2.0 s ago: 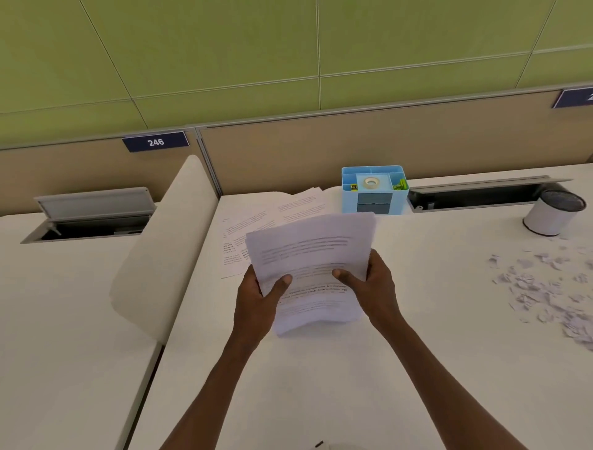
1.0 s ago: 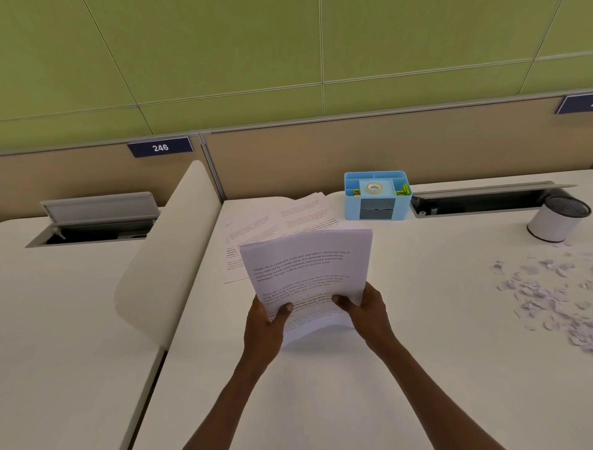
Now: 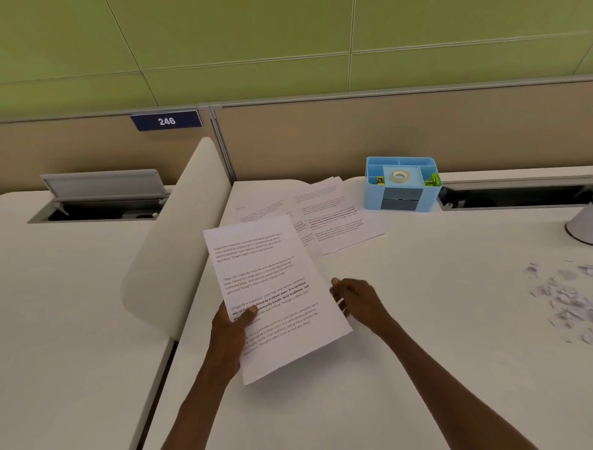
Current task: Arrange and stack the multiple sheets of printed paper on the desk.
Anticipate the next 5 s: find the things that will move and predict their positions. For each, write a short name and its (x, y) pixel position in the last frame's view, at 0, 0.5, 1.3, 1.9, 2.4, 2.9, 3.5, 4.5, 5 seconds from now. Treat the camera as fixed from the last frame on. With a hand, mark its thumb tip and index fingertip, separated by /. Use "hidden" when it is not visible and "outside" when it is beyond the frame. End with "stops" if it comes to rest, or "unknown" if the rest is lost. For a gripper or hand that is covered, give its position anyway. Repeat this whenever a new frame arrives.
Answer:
stack of printed paper: (275, 295) (262, 282) (277, 316) (295, 324) (281, 329) (294, 325) (302, 318) (321, 288) (317, 294)
printed paper sheet: (331, 215) (327, 206) (380, 298) (384, 307) (397, 291) (386, 241) (306, 327) (332, 299) (327, 311)
left hand: (255, 309)/(250, 295) (244, 295)/(240, 280) (257, 330)/(252, 311) (272, 336)/(267, 319) (258, 337)/(255, 322) (270, 333)/(267, 316) (280, 321)/(280, 309) (295, 296)/(291, 285) (308, 297)/(283, 279)
right hand: (332, 282)/(337, 301) (322, 265)/(330, 244) (356, 376)/(364, 346) (402, 320)/(429, 314) (425, 286)/(434, 292) (421, 242)/(440, 255) (356, 300)/(378, 293) (352, 290)/(364, 278) (344, 291)/(357, 270)

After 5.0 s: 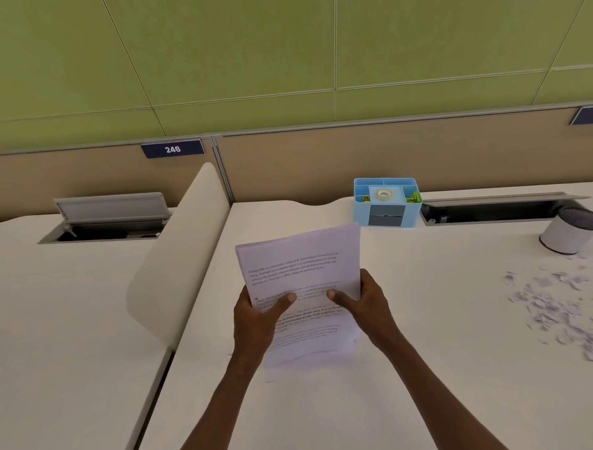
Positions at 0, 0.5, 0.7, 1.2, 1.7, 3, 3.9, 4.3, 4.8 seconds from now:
stack of printed paper: (304, 295) (301, 296) (302, 297) (291, 288) (240, 300) (260, 304) (262, 309) (267, 311) (273, 311)
printed paper sheet: (304, 295) (301, 296) (302, 297) (291, 288) (240, 300) (260, 304) (262, 309) (267, 311) (273, 311)
few printed paper sheets: hidden hidden hidden hidden (312, 292) (381, 337) (359, 270) (348, 240) (329, 201)
printed paper sheet: hidden hidden hidden hidden hidden (342, 358) (329, 338) stops
left hand: (295, 297)/(274, 283) (291, 299)/(259, 278) (293, 302)/(267, 284) (284, 312)/(271, 298) (224, 316)/(222, 304) (250, 316)/(247, 307) (250, 320)/(248, 310) (254, 323)/(252, 312) (262, 316)/(260, 307)
right hand: (328, 291)/(341, 275) (327, 290)/(338, 266) (328, 291)/(333, 271) (326, 307)/(328, 289) (304, 307)/(302, 301) (386, 330)/(420, 314) (396, 261)/(392, 265) (397, 229)/(395, 229) (386, 215)/(386, 215)

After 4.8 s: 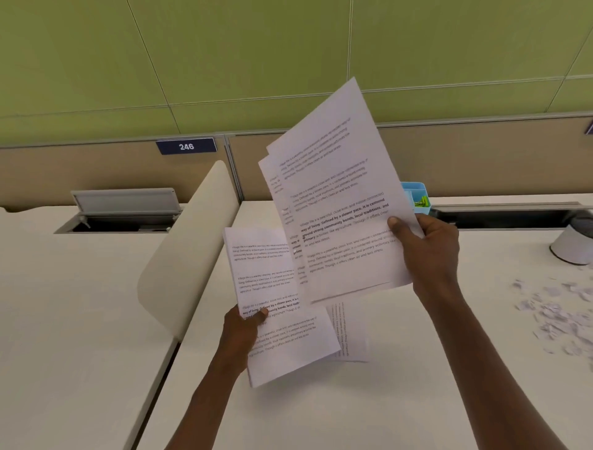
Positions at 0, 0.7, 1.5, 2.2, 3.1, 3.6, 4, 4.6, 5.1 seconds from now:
stack of printed paper: (278, 306) (304, 304) (314, 280) (310, 285) (299, 280) (258, 291) (270, 296) (271, 299) (275, 301)
few printed paper sheets: (337, 199) (315, 295) (314, 280) (310, 285) (299, 280) (258, 291) (270, 296) (271, 299) (275, 301)
printed paper sheet: (341, 332) (341, 332) (341, 332) (341, 332) (341, 332) (332, 317) (344, 319) (349, 331) (351, 328)
left hand: (267, 311)/(266, 302) (277, 311)/(288, 312) (285, 281)/(276, 274) (281, 284)/(271, 273) (279, 301)/(268, 287) (237, 306)/(231, 295) (246, 309)/(241, 304) stops
right hand: (393, 216)/(393, 215) (335, 279)/(344, 278) (339, 279)/(347, 266) (333, 278)/(343, 265) (332, 294)/(334, 280) (352, 330)/(352, 328) (357, 318)/(371, 301) (358, 320)/(378, 309) (362, 325)/(382, 310)

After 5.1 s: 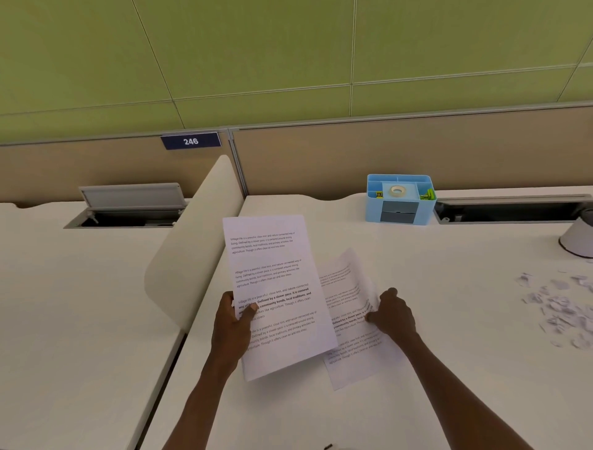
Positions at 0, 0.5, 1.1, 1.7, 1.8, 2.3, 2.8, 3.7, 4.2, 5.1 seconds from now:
stack of printed paper: (279, 293) (269, 291) (261, 289) (313, 269) (316, 263) (323, 273) (319, 268) (305, 268) (314, 265) (316, 265)
few printed paper sheets: (279, 293) (269, 291) (259, 289) hidden hidden hidden hidden hidden hidden hidden
printed paper sheet: (354, 318) (360, 301) (322, 264) (317, 267) (318, 260) (324, 271) (319, 266) hidden hidden hidden
left hand: (253, 304)/(247, 299) (244, 303)/(238, 298) (259, 296)/(253, 289) (285, 279)/(285, 267) (289, 281)/(283, 263) (303, 274)/(283, 260) (291, 272)/(277, 258) (289, 278)/(278, 260) (288, 280)/(280, 264) (292, 288)/(285, 275)
right hand: (366, 318)/(387, 303) (390, 301)/(392, 300) (348, 269)/(352, 275) (343, 281)/(354, 272) (345, 278)/(356, 268) (343, 270)/(355, 252) (334, 272)/(342, 256) (293, 254)/(306, 212) (343, 246)/(382, 209) (348, 299)/(349, 284)

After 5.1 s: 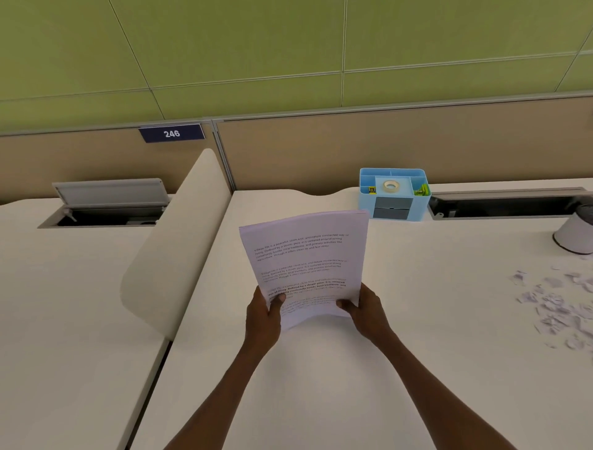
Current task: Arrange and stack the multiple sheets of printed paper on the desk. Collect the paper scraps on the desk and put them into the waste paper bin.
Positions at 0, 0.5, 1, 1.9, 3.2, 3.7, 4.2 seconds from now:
stack of printed paper: (307, 269) (304, 276) (309, 254) (314, 213) stops
left hand: (282, 294)/(274, 280) (279, 288)/(277, 284) (276, 289)/(277, 287) (286, 241)/(280, 238) (280, 324)/(264, 300) (291, 326)/(277, 299) (336, 323)/(325, 296)
right hand: (340, 303)/(341, 287) (346, 312)/(342, 312) (342, 278)/(341, 282) (346, 238)/(346, 237) (356, 321)/(367, 297) (368, 340)/(383, 313) (419, 338)/(437, 311)

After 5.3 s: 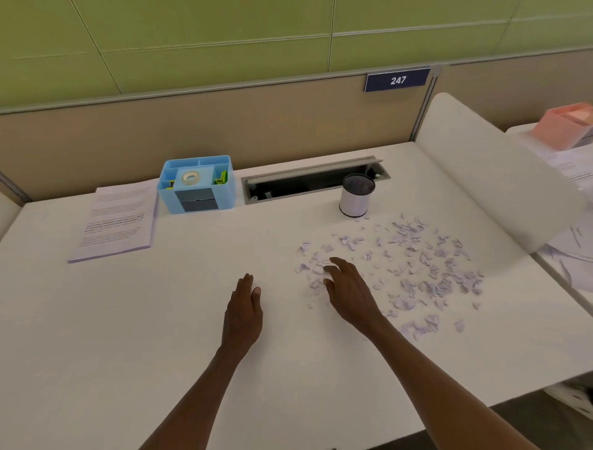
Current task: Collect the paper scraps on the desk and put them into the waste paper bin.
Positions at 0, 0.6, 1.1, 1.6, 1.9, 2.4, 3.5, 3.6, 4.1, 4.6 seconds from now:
bunch of paper scraps: (310, 260) (310, 260) (324, 266) (328, 269) (338, 250) (352, 189) hidden hidden hidden hidden
bunch of paper scraps: hidden hidden (364, 224) (364, 224) (364, 224) (364, 224) (364, 224) (356, 238) (358, 239) (362, 210)
right hand: (329, 281)/(328, 269) (296, 259)/(293, 238) (330, 266)/(319, 261) (341, 263)/(336, 268) (340, 247)/(338, 243) (356, 183)/(356, 179) (346, 258)/(347, 242) (341, 270)/(342, 250) (355, 268)/(351, 277) (349, 236)/(346, 233)

